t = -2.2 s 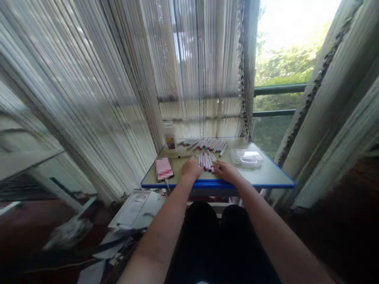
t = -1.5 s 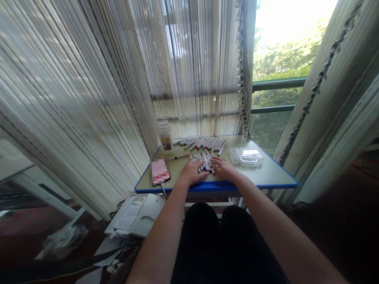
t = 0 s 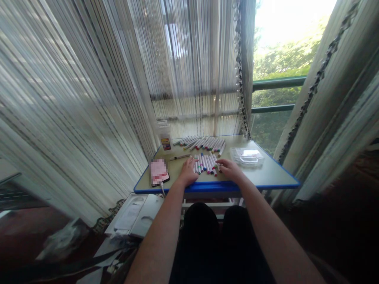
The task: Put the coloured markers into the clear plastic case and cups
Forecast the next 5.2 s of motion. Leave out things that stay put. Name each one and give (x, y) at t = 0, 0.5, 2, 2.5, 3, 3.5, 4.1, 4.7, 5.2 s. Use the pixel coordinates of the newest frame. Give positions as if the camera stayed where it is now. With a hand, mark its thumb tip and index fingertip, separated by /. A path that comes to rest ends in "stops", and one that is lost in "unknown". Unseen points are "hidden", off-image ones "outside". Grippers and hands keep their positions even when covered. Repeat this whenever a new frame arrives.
clear plastic case: (247, 157) (247, 157) (247, 157) (247, 157) (243, 153) (241, 153) (247, 162) (252, 163) (243, 163)
left hand: (195, 175)/(198, 161) (199, 174)/(199, 162) (195, 168)/(197, 156) (202, 142)/(201, 140) (195, 148)/(197, 148) (196, 148)/(197, 148) (215, 159)/(213, 152) (217, 162)/(216, 156) (199, 150)/(199, 152)
right hand: (221, 167)/(215, 162) (220, 166)/(215, 163) (221, 166)/(214, 163) (244, 164)/(240, 156) (244, 159)/(241, 159) (250, 143)/(247, 143) (273, 144)/(271, 149) (276, 154)/(271, 157) (248, 152)/(246, 147)

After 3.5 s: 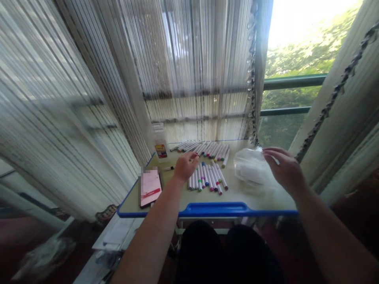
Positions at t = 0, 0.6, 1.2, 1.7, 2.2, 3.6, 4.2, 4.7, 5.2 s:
clear plastic case: (253, 166) (261, 178) (266, 177) (258, 182) (263, 174) (263, 174) (263, 174) (261, 182) (264, 184)
white marker: (222, 177) (222, 177) (222, 177) (222, 177) (222, 177) (227, 157) (235, 155) (262, 161) (253, 162)
left hand: (197, 157)/(198, 157) (221, 174)/(217, 163) (223, 176)/(222, 168) (200, 160)/(200, 161) (206, 163)/(206, 164) (233, 160)/(229, 161) (235, 162)/(235, 164) (245, 195)/(245, 186) (252, 193)/(243, 186)
right hand: (265, 154)/(260, 154) (295, 156)/(292, 162) (294, 166)/(288, 169) (260, 164)/(257, 156) (223, 167)/(220, 167) (228, 151)/(227, 154) (237, 143)/(234, 143) (260, 161)/(255, 160) (255, 164)/(250, 164)

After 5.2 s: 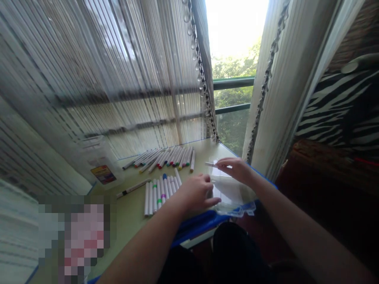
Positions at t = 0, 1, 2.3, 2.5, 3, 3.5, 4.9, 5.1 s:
clear plastic case: (228, 189) (222, 182) stops
white marker: (217, 166) (220, 175) (220, 174) (220, 175) (220, 174) (221, 176) (219, 184) (219, 184)
left hand: (220, 202)/(212, 194) (208, 180)/(209, 181) (208, 181)/(211, 179) (209, 181)/(212, 180) (209, 181)/(212, 180) (209, 180)/(211, 177) (177, 171)/(179, 170) (178, 171)/(180, 169)
right hand: (219, 167)/(215, 168) (232, 176)/(225, 175) (230, 171)/(226, 172) (229, 172)/(225, 173) (229, 173)/(225, 174) (230, 173)/(226, 172) (183, 199)/(183, 202) (183, 200)/(183, 201)

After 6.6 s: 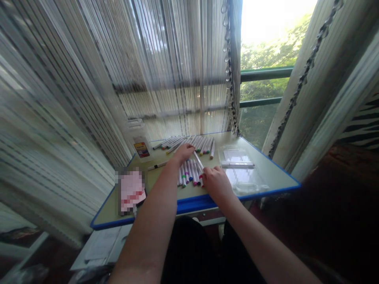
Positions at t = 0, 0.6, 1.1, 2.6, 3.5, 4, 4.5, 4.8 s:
white marker: (199, 162) (201, 160) (200, 160) (207, 150) (202, 152) (200, 155) stops
left hand: (194, 150)/(196, 150) (194, 151)/(198, 149) (193, 149)/(197, 149) (196, 140)/(198, 145) (196, 141)/(197, 140) (194, 139)/(195, 142) (195, 142)/(196, 143) (196, 141)/(197, 140)
right hand: (205, 175)/(205, 177) (208, 174)/(207, 176) (207, 174)/(206, 177) (221, 155)/(218, 155) (211, 161)/(203, 171) (204, 167)/(201, 168) stops

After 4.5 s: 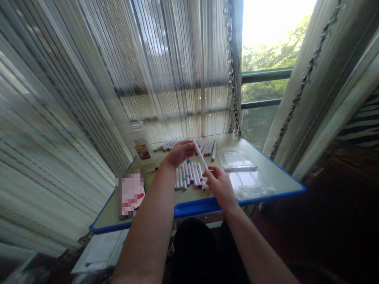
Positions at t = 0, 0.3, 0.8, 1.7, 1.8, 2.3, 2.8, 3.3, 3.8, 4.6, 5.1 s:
white marker: (201, 156) (200, 156) (201, 157) (228, 151) (233, 152) (240, 153) (241, 152) (243, 154) (241, 155) (240, 158) (241, 162)
left hand: (196, 145)/(197, 145) (197, 144)/(198, 143) (197, 143)/(198, 142) (211, 147)/(213, 147) (216, 149)/(217, 150) (226, 155)/(224, 154) (230, 158)/(226, 153) (230, 157)/(226, 162) (231, 158)/(227, 157) (227, 159)/(226, 159) (228, 164)/(227, 163)
right hand: (206, 169)/(204, 169) (206, 169)/(203, 171) (206, 170)/(203, 171) (243, 154)/(238, 154) (249, 153)/(244, 154) (257, 155)/(254, 151) (255, 152)/(254, 149) (258, 155)/(258, 152) (255, 155)/(252, 150) (254, 157)/(252, 158) (254, 163)/(253, 163)

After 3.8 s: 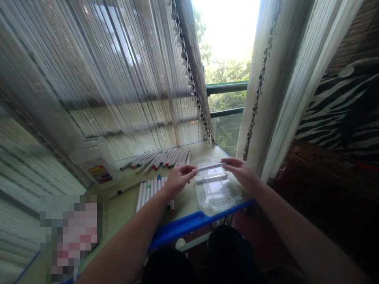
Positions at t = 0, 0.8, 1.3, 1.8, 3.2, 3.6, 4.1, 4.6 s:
white marker: (210, 167) (210, 170) (212, 175) (212, 179) (213, 181) (212, 181) (213, 184) (213, 184)
left hand: (200, 172)/(198, 171) (197, 174)/(198, 173) (199, 178)/(199, 177) (200, 181)/(199, 181) (199, 183)/(201, 183) (202, 183)/(201, 182) (197, 176)/(196, 176) (169, 166)/(170, 160)
right hand: (223, 166)/(221, 161) (222, 168)/(222, 168) (224, 174)/(224, 173) (224, 177)/(223, 177) (225, 177)/(222, 178) (226, 177)/(222, 177) (226, 169)/(226, 167) (167, 200)/(163, 195)

